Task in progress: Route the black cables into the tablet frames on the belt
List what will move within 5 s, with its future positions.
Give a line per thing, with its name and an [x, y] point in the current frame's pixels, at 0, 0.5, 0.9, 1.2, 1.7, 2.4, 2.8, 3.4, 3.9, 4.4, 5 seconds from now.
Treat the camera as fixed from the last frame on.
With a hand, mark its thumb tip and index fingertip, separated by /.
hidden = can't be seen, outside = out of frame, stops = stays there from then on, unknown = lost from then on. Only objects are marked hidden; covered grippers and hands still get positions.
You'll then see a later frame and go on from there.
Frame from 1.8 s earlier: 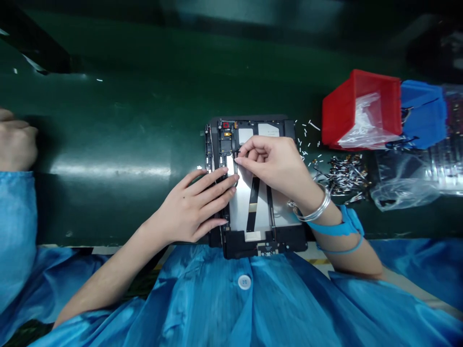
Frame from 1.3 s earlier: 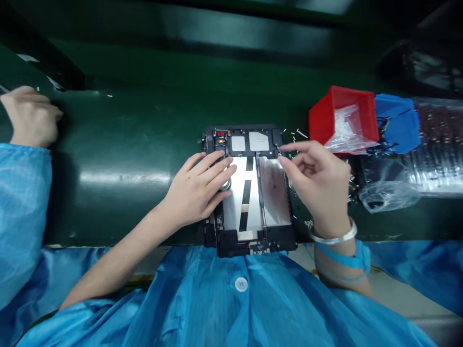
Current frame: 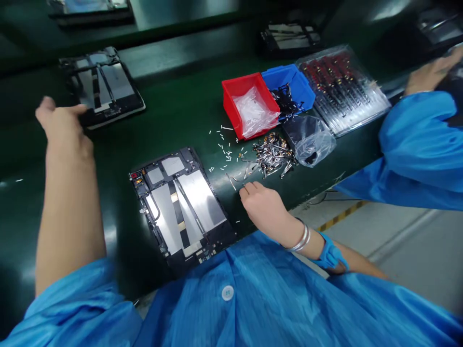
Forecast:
black tablet frame with silver panels: [88, 144] [37, 113] [37, 113] [37, 113] [37, 113] [37, 113] [37, 113] [37, 113] [37, 113] [37, 113] hidden
thin black cable: [71, 152] outside outside outside outside hidden hidden hidden hidden hidden hidden
thin black cable: [236, 185] [235, 183] [223, 175] [219, 167] [207, 164] [194, 174] [154, 228] [155, 217] [154, 215] [157, 210] [156, 207]
right hand: [249, 197]/[246, 201] [247, 184]/[247, 192] [229, 165]/[222, 166] [222, 156]/[217, 161] [208, 162]/[204, 165] [198, 170]/[193, 175] [150, 217]/[155, 208] [151, 208]/[150, 206] [139, 210]/[152, 204] [157, 200]/[158, 201] [158, 198]/[158, 201]

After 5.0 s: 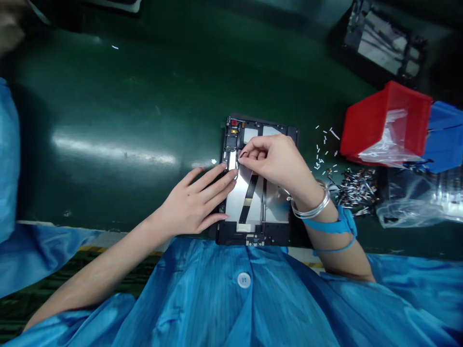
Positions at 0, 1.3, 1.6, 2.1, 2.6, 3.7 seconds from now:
left hand: [230, 216]/[238, 183] [235, 207]/[241, 182] [233, 209]/[239, 183] [232, 210]/[241, 185] [208, 192]/[226, 181] [227, 225]/[221, 192]
right hand: [242, 159]/[241, 162] [255, 157]/[247, 155] [242, 152]/[239, 150] [242, 150]/[239, 150] [247, 164]/[240, 166] [274, 202]/[283, 178]

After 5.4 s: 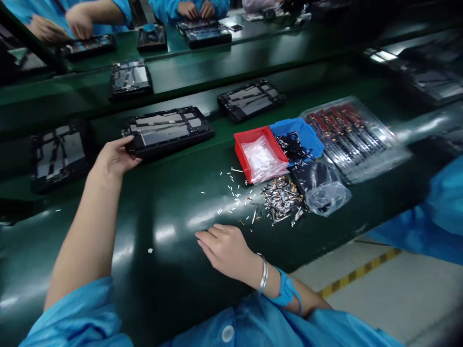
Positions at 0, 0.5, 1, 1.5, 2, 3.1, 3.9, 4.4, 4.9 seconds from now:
black tablet frame with silver panels: [166, 130] [168, 221] [201, 248] [208, 258] [208, 270] [199, 265] stops
thin black cable: hidden hidden hidden hidden [297, 162] [205, 210] [215, 206] [210, 209] [166, 258]
left hand: [136, 136]/[136, 138] [185, 273]/[177, 266] unknown
right hand: [202, 240]/[199, 241] [313, 179]/[304, 175] [314, 161]/[307, 158] [303, 153]/[304, 153] [307, 148]/[305, 149] [209, 210]/[198, 212] [217, 200]/[212, 204] [237, 182]/[231, 175] [169, 256]/[167, 264]

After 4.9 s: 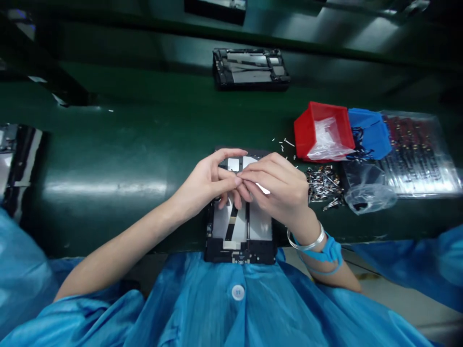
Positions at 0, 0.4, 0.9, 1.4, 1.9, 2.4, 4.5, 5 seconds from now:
thin black cable: [239, 179] [219, 201] [219, 197] [220, 193] [221, 191] [221, 189] [267, 41] [267, 41]
left hand: [248, 179]/[248, 157] [193, 214]/[202, 201] [199, 220]/[212, 206] [201, 219]/[212, 206] [212, 223]/[218, 206] [215, 226]/[225, 213] unknown
right hand: [244, 178]/[238, 185] [221, 189]/[225, 185] [223, 184]/[225, 185] [223, 182]/[226, 183] [224, 181]/[226, 183] [224, 181]/[225, 183] [280, 180]/[272, 174] [292, 176]/[276, 173]

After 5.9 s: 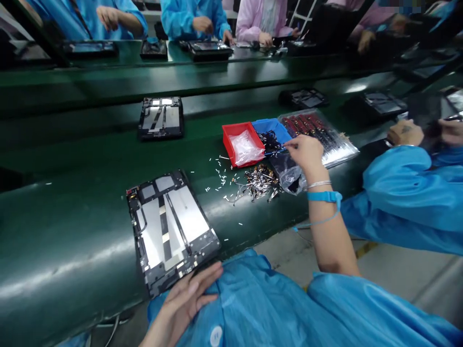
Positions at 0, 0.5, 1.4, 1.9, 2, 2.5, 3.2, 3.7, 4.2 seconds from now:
black tablet frame with silver panels: [172, 229] [172, 229] [172, 229] [172, 229] [172, 229] [172, 229] [192, 224] [184, 221] [184, 221]
thin black cable: [279, 149] [219, 168] [194, 189] [193, 192] [193, 193] [192, 190] [166, 219] [132, 237] [138, 234]
left hand: [201, 280]/[213, 266] [199, 199]/[201, 192] [199, 192]/[204, 194] [197, 199]/[207, 202] [197, 202]/[206, 206] [202, 196]/[203, 202] [151, 178]/[160, 178] [138, 264]/[143, 243] [150, 265]/[156, 242]
right hand: [288, 146]/[283, 146] [221, 178]/[220, 182] [220, 174]/[213, 173] [200, 195]/[202, 199] [200, 196]/[203, 202] [207, 181]/[199, 178] [179, 204]/[185, 201] [147, 225]/[152, 220] [152, 221]/[155, 219]

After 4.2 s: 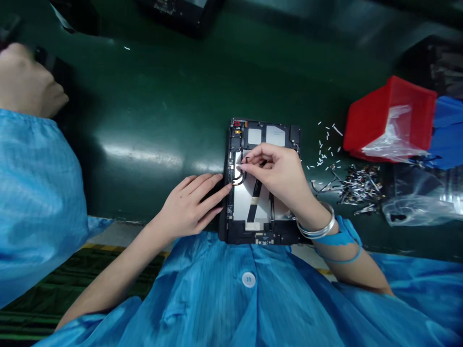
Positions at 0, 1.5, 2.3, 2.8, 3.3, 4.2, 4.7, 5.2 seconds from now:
black tablet frame with silver panels: [262, 182] [262, 182] [261, 182] [297, 45] outside outside outside hidden
thin black cable: [241, 178] [244, 165] [279, 166] [312, 12] outside hidden hidden hidden
left hand: [219, 206]/[232, 188] [238, 213]/[238, 188] [228, 213]/[228, 181] [255, 52]/[259, 27] unknown
right hand: [239, 165]/[243, 164] [245, 157]/[244, 156] [283, 199]/[288, 185] [337, 190]/[328, 191] [334, 188]/[321, 191] [407, 233]/[394, 226] [386, 223]/[375, 219] [377, 218]/[371, 217]

